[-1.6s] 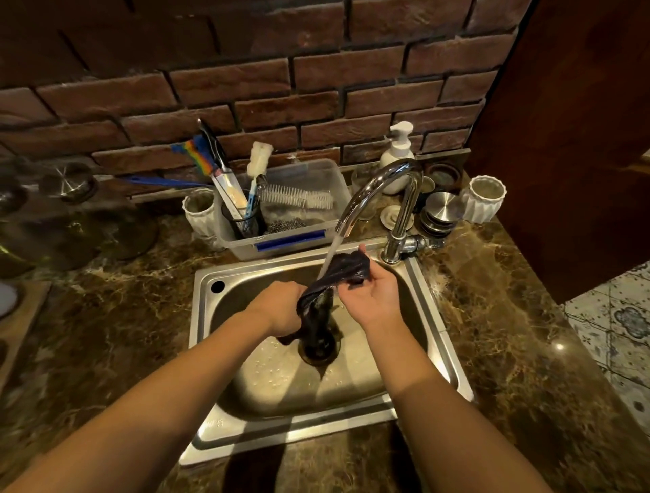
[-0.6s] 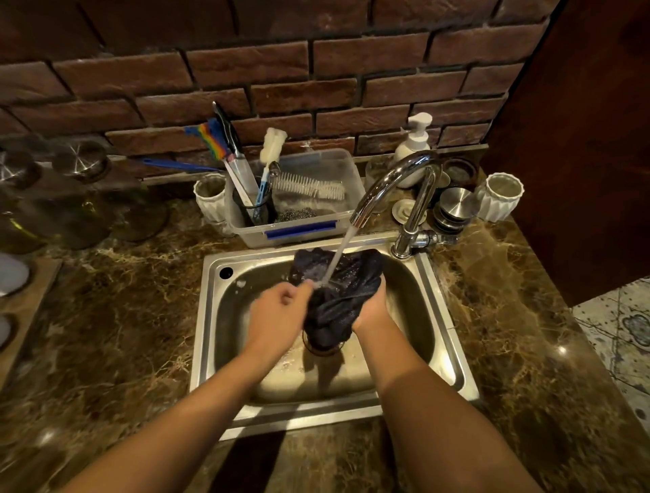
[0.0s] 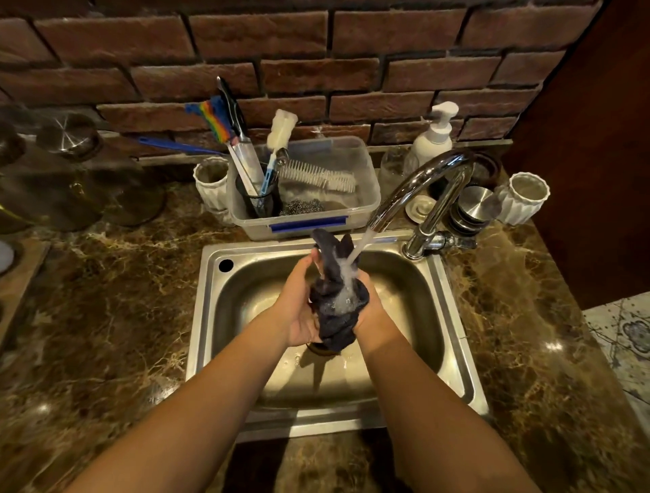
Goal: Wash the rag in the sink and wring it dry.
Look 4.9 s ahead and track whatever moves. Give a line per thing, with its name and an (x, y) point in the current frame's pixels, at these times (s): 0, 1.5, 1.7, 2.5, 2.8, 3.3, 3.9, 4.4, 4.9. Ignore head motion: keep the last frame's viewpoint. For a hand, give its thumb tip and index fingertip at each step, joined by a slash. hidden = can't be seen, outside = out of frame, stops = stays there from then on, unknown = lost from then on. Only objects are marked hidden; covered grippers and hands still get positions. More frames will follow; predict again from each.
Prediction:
dark gray rag: (336, 295) (364, 288) (342, 288) (341, 295) (322, 263) (336, 292) (341, 283) (363, 289) (360, 275)
left hand: (322, 254)/(347, 287) (344, 268)/(338, 275) (332, 264)/(343, 269) (330, 271)/(338, 278) (324, 251)/(344, 268) (336, 264)/(350, 271) (333, 242)/(359, 259) (351, 256)/(357, 265) (382, 320)/(392, 304)
right hand: (355, 258)/(319, 289) (389, 266)/(362, 269) (341, 266)/(333, 270) (344, 268)/(339, 273) (311, 267)/(320, 258) (421, 267)/(417, 273) (453, 248)/(452, 249) (373, 255)/(350, 259) (346, 256)/(340, 237)

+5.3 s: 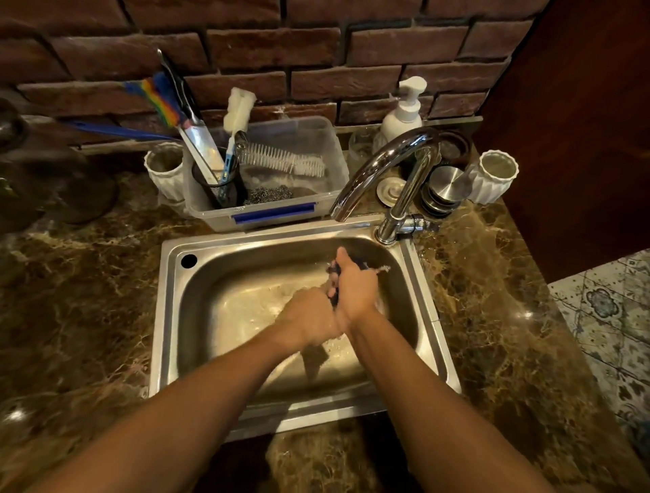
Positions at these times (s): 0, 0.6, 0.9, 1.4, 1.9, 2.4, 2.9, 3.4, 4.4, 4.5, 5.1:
dark gray rag: (335, 285) (328, 323) (313, 336) (293, 327) (261, 338) (241, 347) (274, 300) (293, 272) (302, 303) stops
left hand: (344, 318)/(335, 308) (317, 348)/(311, 342) (302, 354)/(300, 354) (297, 332)/(296, 320) (320, 398)/(332, 351) (296, 376)/(275, 397) (286, 284)/(286, 270) (288, 271)/(269, 260) (304, 316)/(298, 314) (304, 316)/(299, 318) (283, 317)/(279, 290)
right hand: (337, 252)/(332, 267) (332, 300)/(329, 312) (339, 321)/(339, 312) (300, 347)/(299, 314) (253, 350)/(266, 301) (276, 342)/(248, 280) (268, 332)/(285, 322) (279, 292)/(272, 310) (303, 274)/(299, 282) (309, 274)/(308, 279) (327, 288)/(317, 305)

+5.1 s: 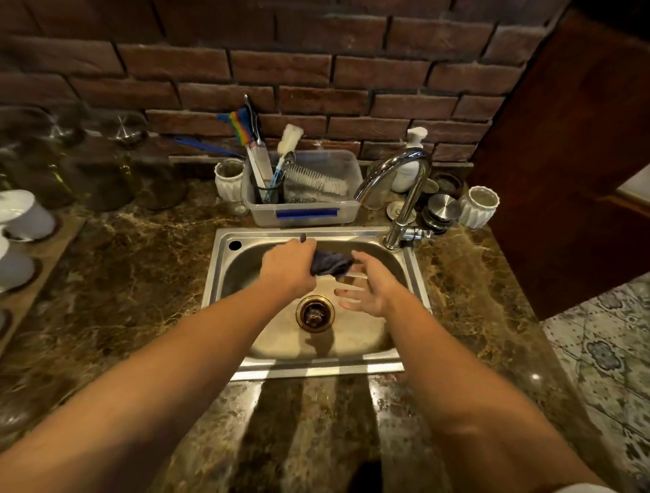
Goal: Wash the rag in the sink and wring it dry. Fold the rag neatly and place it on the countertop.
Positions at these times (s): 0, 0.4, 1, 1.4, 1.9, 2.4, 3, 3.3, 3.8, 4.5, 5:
dark gray rag: (327, 262) (323, 284) (338, 390) outside outside outside (588, 431) (563, 269) (525, 405) (562, 430) (532, 386)
left hand: (311, 273)/(310, 253) (332, 316)/(320, 272) (334, 334)/(337, 318) outside outside outside (532, 318)/(547, 314) (488, 278)/(498, 266) (455, 468)/(468, 471) outside (477, 391)/(476, 408)
right hand: (347, 254)/(337, 269) (341, 265)/(332, 271) (334, 325)/(320, 360) (419, 486)/(415, 486) outside outside outside outside (607, 480)/(619, 486) (647, 491)/outside (585, 407)/(596, 414)

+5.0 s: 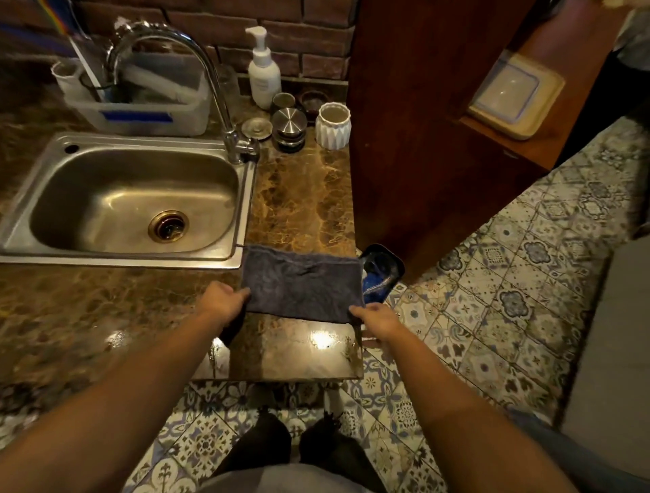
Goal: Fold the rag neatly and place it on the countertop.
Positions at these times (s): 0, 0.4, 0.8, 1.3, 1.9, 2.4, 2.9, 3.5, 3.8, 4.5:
dark gray rag: (302, 286) (302, 289) (299, 286) (307, 276) (299, 225) (286, 223) (306, 218) (306, 252) (313, 220) (304, 295)
left hand: (249, 287)/(237, 298) (238, 308)/(231, 312) (234, 298)/(239, 299) (229, 271)/(226, 276) (231, 201)/(224, 199) (273, 182)/(278, 145) (287, 239)/(277, 226) (263, 219)/(267, 215) (271, 202)/(279, 196) (308, 318)/(285, 272)
right hand: (351, 308)/(358, 314) (361, 319)/(365, 314) (362, 311)/(362, 308) (383, 273)/(386, 272) (366, 188)/(364, 186) (291, 168)/(291, 167) (324, 175)/(323, 168) (359, 225)/(352, 223) (360, 211)/(360, 210) (311, 313)/(314, 272)

